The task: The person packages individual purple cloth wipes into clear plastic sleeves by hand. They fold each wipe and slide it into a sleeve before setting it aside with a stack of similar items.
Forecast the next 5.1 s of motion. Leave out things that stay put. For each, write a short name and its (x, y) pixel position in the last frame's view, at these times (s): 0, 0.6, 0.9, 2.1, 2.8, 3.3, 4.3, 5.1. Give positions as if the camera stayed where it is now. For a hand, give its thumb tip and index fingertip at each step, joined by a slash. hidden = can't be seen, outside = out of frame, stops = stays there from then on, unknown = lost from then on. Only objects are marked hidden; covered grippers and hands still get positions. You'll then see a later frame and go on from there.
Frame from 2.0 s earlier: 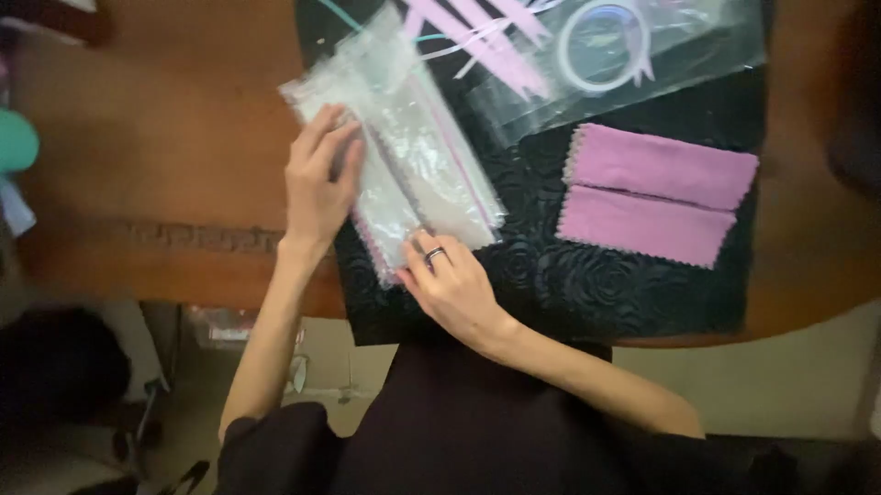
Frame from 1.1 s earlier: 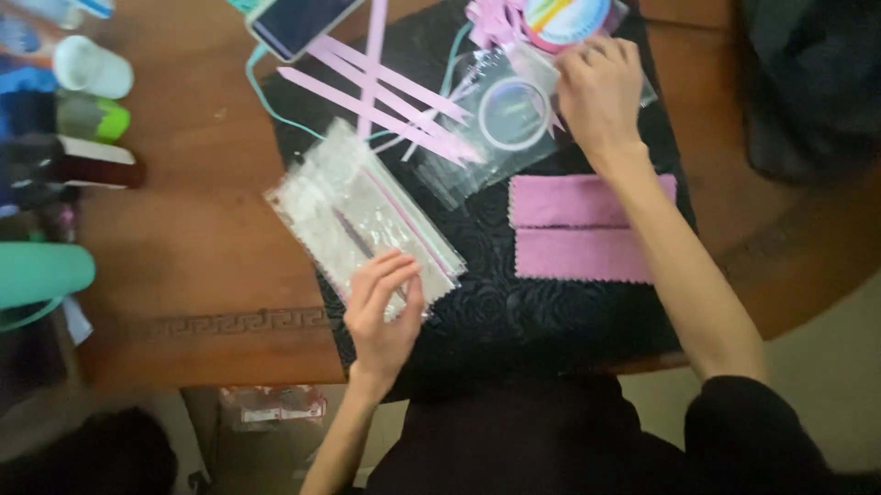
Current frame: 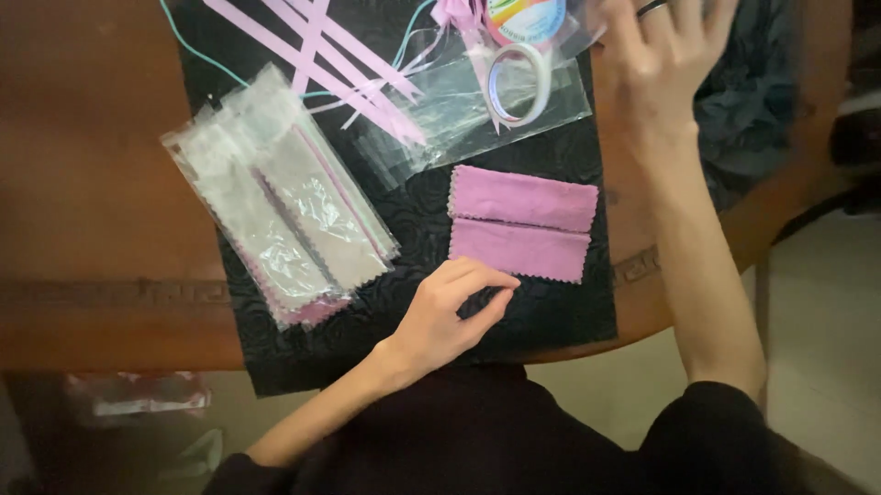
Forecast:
clear plastic sleeve: (564, 48) (607, 247) (541, 333) (518, 302) (532, 298) (547, 299) (544, 305) (542, 297)
purple cloth wipe: (523, 199) (523, 199) (523, 199) (523, 199) (523, 199) (523, 199) (523, 199) (509, 250)
left hand: (509, 294)/(515, 289) (550, 313)/(543, 241) (468, 271)/(511, 291) (444, 308)/(433, 301) (468, 311)/(463, 312) (476, 314)/(476, 308) unknown
right hand: outside (681, 244)/(682, 253) (621, 330)/(611, 338) (470, 328)/(472, 310) (461, 325)/(471, 307) (467, 329)/(481, 309) (485, 313)/(488, 306) (456, 314)/(454, 312)

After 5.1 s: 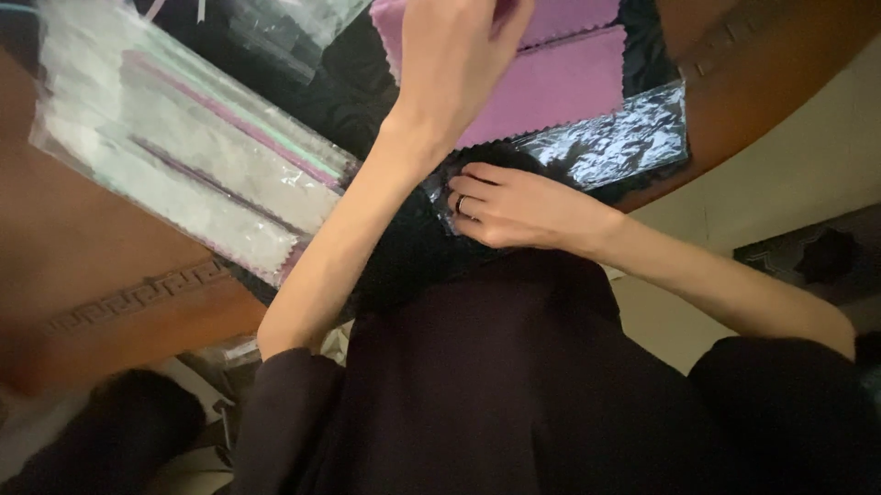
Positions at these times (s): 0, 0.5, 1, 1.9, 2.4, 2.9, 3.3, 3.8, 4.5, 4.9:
clear plastic sleeve: (571, 154) (607, 154) (578, 173) (548, 163) (578, 162) (533, 170) (531, 175) (533, 209) (490, 293) (468, 266)
purple cloth wipe: (495, 127) (476, 209) (423, 217) (427, 214) (465, 239) (446, 242) (444, 259) (417, 288) (406, 292) (396, 261)
right hand: (461, 215)/(459, 213) (465, 216)/(475, 221) (465, 218)/(472, 217) (471, 251)/(477, 248) (518, 224)/(518, 204) (456, 245)/(458, 219) (474, 244)/(475, 219) (602, 181)/(635, 132) (498, 349)/(476, 330) (466, 321)/(489, 304)

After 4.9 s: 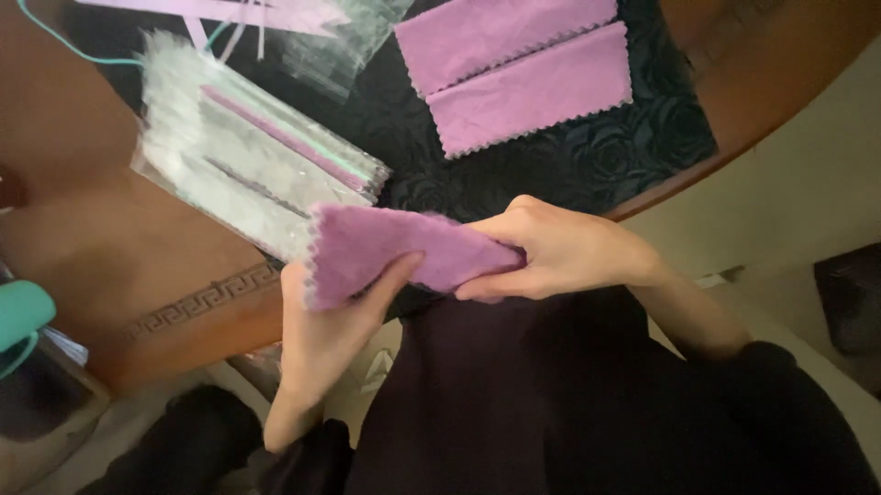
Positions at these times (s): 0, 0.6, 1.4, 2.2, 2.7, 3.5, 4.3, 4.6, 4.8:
clear plastic sleeve: (475, 258) (445, 289) (276, 392) (238, 199) stops
purple cloth wipe: (406, 252) (431, 296) (303, 375) (254, 208) stops
clear plastic sleeve: hidden hidden hidden hidden hidden outside (580, 223) (562, 181) (553, 189)
left hand: (414, 260)/(388, 259) (409, 335)/(381, 298) (254, 468)/(162, 450) (91, 91)/(57, 78) outside outside (432, 217)/(437, 222) (448, 209)/(450, 208) (454, 199)/(437, 186)
right hand: (463, 299)/(486, 285) (444, 309)/(427, 300) (405, 347)/(392, 335) (352, 198)/(349, 176) (494, 49)/(485, 26) (436, 44)/outside (673, 214)/(668, 171) (647, 135)/(677, 98) (518, 216)/(509, 186)

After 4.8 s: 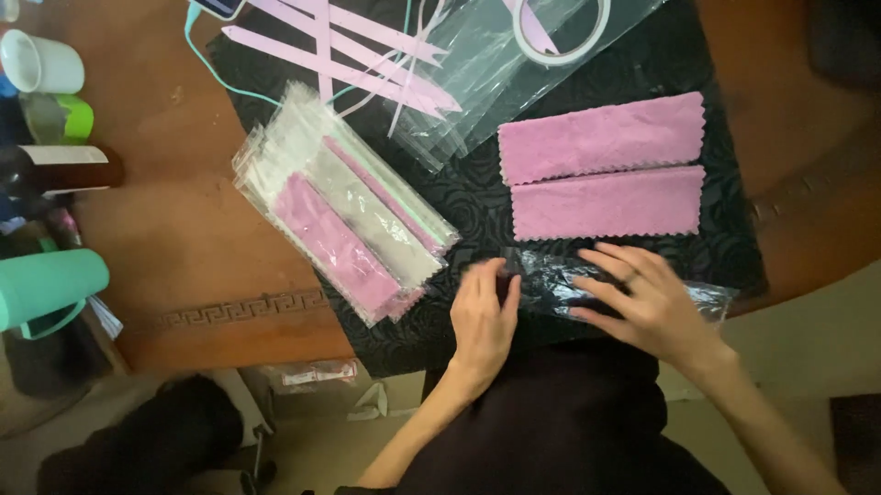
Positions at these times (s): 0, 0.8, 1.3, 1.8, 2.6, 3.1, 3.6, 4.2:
clear plastic sleeve: (613, 292) (610, 281) (626, 293) (635, 298) (631, 310) (639, 304) (667, 300) (663, 297)
purple cloth wipe: (606, 203) (606, 203) (606, 203) (606, 203) (606, 203) (606, 203) (621, 206) (509, 310)
left hand: (515, 276)/(504, 261) (538, 286)/(522, 274) (544, 291)/(530, 277) (550, 290)/(533, 268) (550, 298)/(554, 290) (552, 268)/(557, 262) (631, 187)/(624, 186) (496, 306)/(496, 302)
right hand: (574, 306)/(572, 279) (566, 296)/(563, 276) (595, 284)/(590, 275) (545, 309)/(550, 289) (549, 337)/(549, 297) (573, 311)/(573, 289) (602, 320)/(599, 291) (597, 320)/(590, 292)

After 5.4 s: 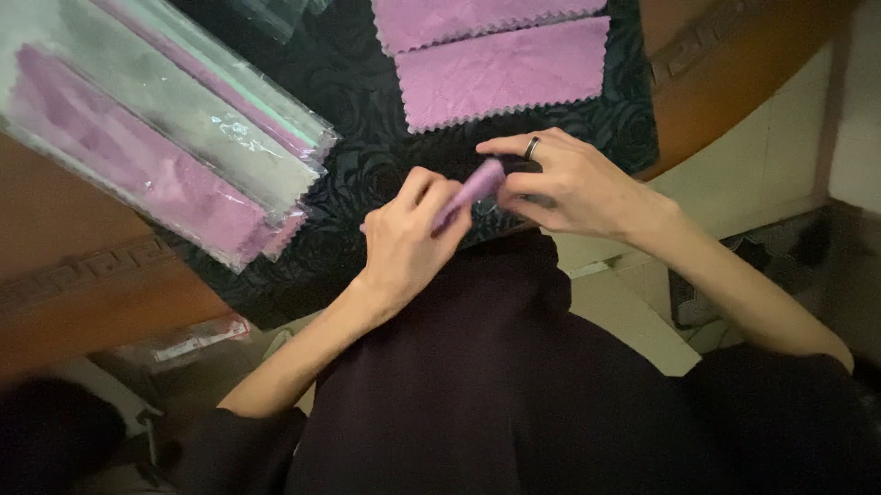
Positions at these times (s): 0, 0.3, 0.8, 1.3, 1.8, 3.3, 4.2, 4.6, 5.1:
clear plastic sleeve: (516, 206) (517, 214) (520, 218) (505, 208) (526, 240) (498, 240) (442, 286) (442, 312) (347, 366)
purple cloth wipe: (461, 197) (461, 204) (450, 221) (457, 207) (457, 234) (423, 216) (429, 293) (434, 311) (341, 351)
left hand: (457, 206)/(459, 197) (457, 222)/(457, 207) (481, 222)/(480, 186) (478, 199)/(460, 193) (478, 233)/(470, 199) (425, 227)/(410, 214) (438, 316)/(422, 321) (410, 351)/(400, 356) (316, 489)/(292, 485)
right hand: (504, 200)/(512, 199) (506, 208)/(505, 210) (504, 209)/(490, 183) (490, 218)/(482, 170) (506, 235)/(470, 175) (505, 245)/(493, 229) (490, 265)/(480, 248) (487, 275)/(477, 259) (436, 279)/(432, 254)

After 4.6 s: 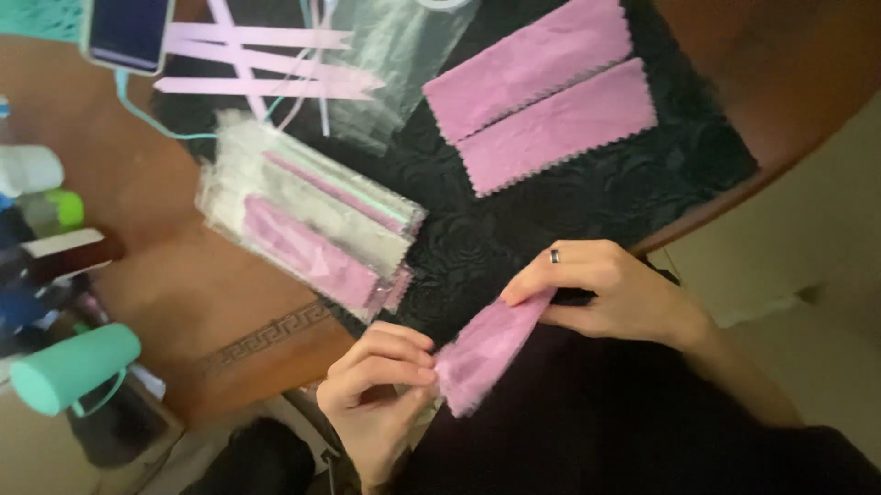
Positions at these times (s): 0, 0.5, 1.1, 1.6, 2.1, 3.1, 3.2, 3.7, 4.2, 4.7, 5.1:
clear plastic sleeve: (489, 351) (408, 392) (331, 235) (292, 193) (314, 198) stops
purple cloth wipe: (489, 351) (409, 383) (372, 246) (320, 203) (329, 208) stops
clear plastic sleeve: hidden hidden hidden hidden hidden (476, 240) (470, 301) (600, 211) stops
left hand: (437, 376)/(433, 381) (370, 470)/(358, 467) (278, 248)/(219, 225) (310, 248)/(256, 224) (405, 149)/(370, 102) (399, 405)/(456, 371) (373, 290)/(385, 313) (496, 228)/(496, 215) (490, 239)/(485, 233) (519, 247)/(501, 236) (496, 246)/(478, 227)
right hand: (523, 317)/(508, 303) (484, 323)/(472, 301) (402, 284)/(393, 249) (335, 238)/(333, 193) (523, 104)/(526, 66) (504, 263)/(513, 248) (560, 298)/(565, 284) (684, 182)/(719, 146) (523, 258)/(515, 223) (524, 262)/(520, 222) (524, 257)/(522, 227)

